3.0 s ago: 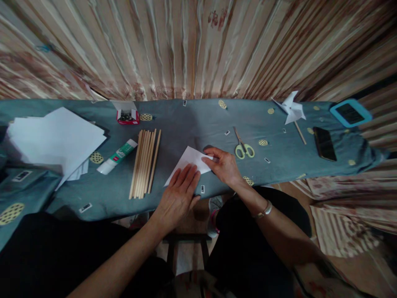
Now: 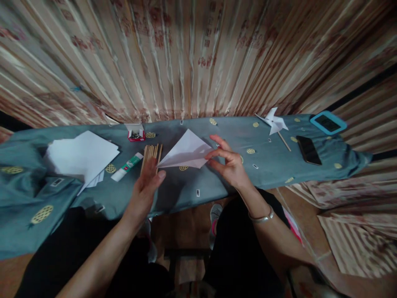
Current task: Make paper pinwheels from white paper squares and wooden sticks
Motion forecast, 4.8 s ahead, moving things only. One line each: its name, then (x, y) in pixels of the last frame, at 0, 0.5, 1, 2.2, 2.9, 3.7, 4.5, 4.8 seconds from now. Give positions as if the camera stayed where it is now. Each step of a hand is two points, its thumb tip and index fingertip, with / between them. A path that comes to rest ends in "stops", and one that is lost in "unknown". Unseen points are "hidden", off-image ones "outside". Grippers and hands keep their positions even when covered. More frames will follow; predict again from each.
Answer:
white paper square: (187, 151) (193, 161) (190, 157) (162, 137) (162, 135) (171, 140) stops
green-handled scissors: (232, 154) (232, 154) (232, 154) (221, 158) (199, 180) stops
left hand: (162, 170)/(156, 156) (185, 169)/(183, 172) (177, 162)/(175, 166) (147, 146)/(147, 154) (150, 147)/(149, 150) (158, 151)/(157, 154) stops
right hand: (207, 160)/(205, 160) (214, 163)/(210, 164) (201, 165)/(199, 162) (223, 164)/(223, 160) (202, 187)/(190, 182) (199, 188)/(190, 183) (195, 189)/(191, 184) (195, 189)/(190, 183)

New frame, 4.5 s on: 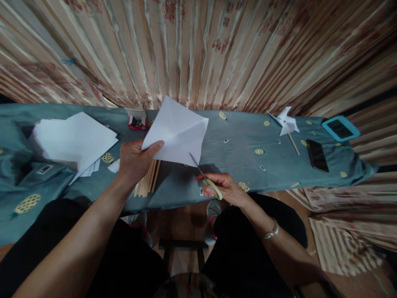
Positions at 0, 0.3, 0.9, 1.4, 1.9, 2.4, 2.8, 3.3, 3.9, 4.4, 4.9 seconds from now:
white paper square: (177, 132) (179, 135) (180, 137) (185, 141) (185, 141) (187, 144) (187, 145) (187, 145) (186, 152) (195, 166) (187, 140)
green-handled scissors: (205, 178) (206, 178) (205, 177) (207, 177) (207, 177) (207, 176) (208, 176) (206, 176) (250, 147) (224, 152) (226, 139)
left hand: (161, 144)/(161, 146) (164, 145)/(162, 147) (165, 146)/(164, 146) (169, 149)/(168, 153) (170, 150)/(169, 152) (170, 152)/(168, 159) (172, 152)/(171, 156) (172, 152)/(171, 153) (172, 157)/(170, 159) (178, 156)/(176, 151) (202, 173)/(195, 154)
right hand: (202, 189)/(196, 182) (202, 190)/(195, 182) (202, 190)/(196, 181) (203, 188)/(195, 182) (202, 188)/(196, 182) (200, 190)/(195, 180) (199, 189)/(195, 180) (197, 189)/(193, 179) (232, 158)/(235, 145) (214, 162)/(214, 150) (207, 149)/(213, 139)

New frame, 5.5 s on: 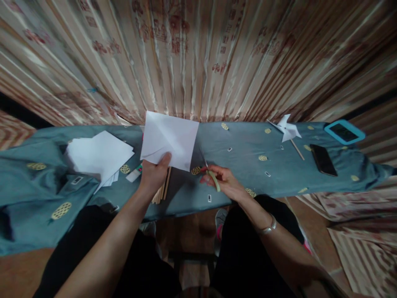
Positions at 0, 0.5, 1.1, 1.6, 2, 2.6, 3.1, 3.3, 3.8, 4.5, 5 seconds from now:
white paper square: (169, 141) (174, 141) (178, 144) (176, 145) (177, 145) (181, 147) (182, 148) (184, 149) (185, 151) (186, 152) (188, 153)
green-handled scissors: (209, 172) (207, 188) stops
left hand: (171, 153)/(166, 145) (177, 152)/(171, 141) (182, 156)/(177, 146) (181, 156)/(174, 142) (180, 155)/(174, 142) (183, 158)/(178, 148) (183, 159)/(178, 151) (184, 161)/(180, 153) (187, 162)/(182, 151) (188, 163)/(183, 157) (189, 164)/(182, 153)
right hand: (201, 179)/(200, 175) (203, 196)/(198, 195) (204, 193)/(199, 193) (204, 194)/(199, 193) (203, 196)/(199, 194) (202, 194)/(199, 193) (202, 195)/(198, 193) (202, 195)/(198, 193) (202, 196)/(198, 193) (201, 195)/(200, 195) (201, 196)/(203, 196)

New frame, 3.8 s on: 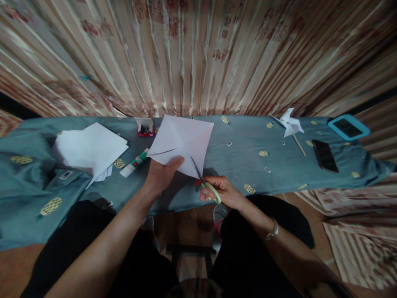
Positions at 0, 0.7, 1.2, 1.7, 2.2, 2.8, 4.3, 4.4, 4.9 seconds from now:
white paper square: (182, 145) (183, 146) (185, 147) (186, 148) (185, 148) (186, 148) (197, 163) (200, 166) (200, 158)
green-handled scissors: (204, 181) (203, 181) (204, 181) (203, 181) (203, 179) (203, 179) (238, 149) (235, 150) (235, 147)
left hand: (184, 157)/(178, 145) (184, 158)/(180, 151) (186, 159)/(179, 147) (186, 160)/(183, 152) (186, 160)/(182, 151) (186, 161)/(183, 154) (189, 172)/(188, 170) (189, 174)/(189, 171) (187, 161)/(189, 159)
right hand: (199, 192)/(195, 190) (198, 192)/(197, 191) (199, 193)/(201, 193) (197, 192)/(200, 188) (196, 192)/(198, 187) (196, 192)/(199, 188) (233, 152)/(227, 151) (227, 157)/(224, 153) (222, 155)/(224, 149)

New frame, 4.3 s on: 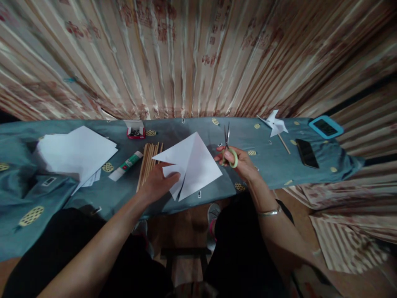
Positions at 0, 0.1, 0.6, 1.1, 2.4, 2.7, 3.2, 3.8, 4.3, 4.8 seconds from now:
white paper square: (189, 164) (191, 167) (191, 159) (172, 149) (161, 140) stops
green-handled scissors: (227, 149) (224, 150) (224, 148) (211, 149) (195, 184) (194, 184) stops
left hand: (180, 174)/(180, 171) (181, 175)/(181, 172) (177, 162)/(180, 160) (179, 162)/(171, 149) (172, 155)/(164, 151) (169, 155)/(161, 145) (168, 155)/(161, 148) (167, 155)/(158, 144) (168, 157)/(162, 152) (169, 158)/(163, 154)
right hand: (222, 153)/(217, 152) (216, 157)/(214, 153) (212, 156)/(214, 150) (197, 154)/(201, 150) (190, 193)/(186, 192) (190, 194)/(185, 192) (190, 194)/(185, 192) (189, 197)/(185, 192) stops

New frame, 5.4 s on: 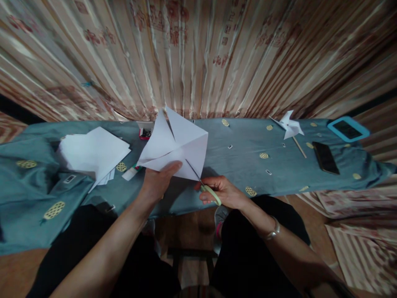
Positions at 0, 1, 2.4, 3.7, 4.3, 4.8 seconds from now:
green-handled scissors: (203, 185) (203, 184) (203, 185) (202, 185) (203, 185) (221, 186)
left hand: (184, 161)/(177, 157) (186, 167)/(180, 159) (187, 166)/(180, 158) (187, 167)/(181, 161) (187, 167)/(180, 161) (175, 160)/(167, 150)
right hand: (198, 199)/(196, 193) (196, 198)/(193, 192) (195, 197)/(194, 194) (194, 198)/(194, 195) (196, 196)/(196, 196) (219, 198)/(215, 196)

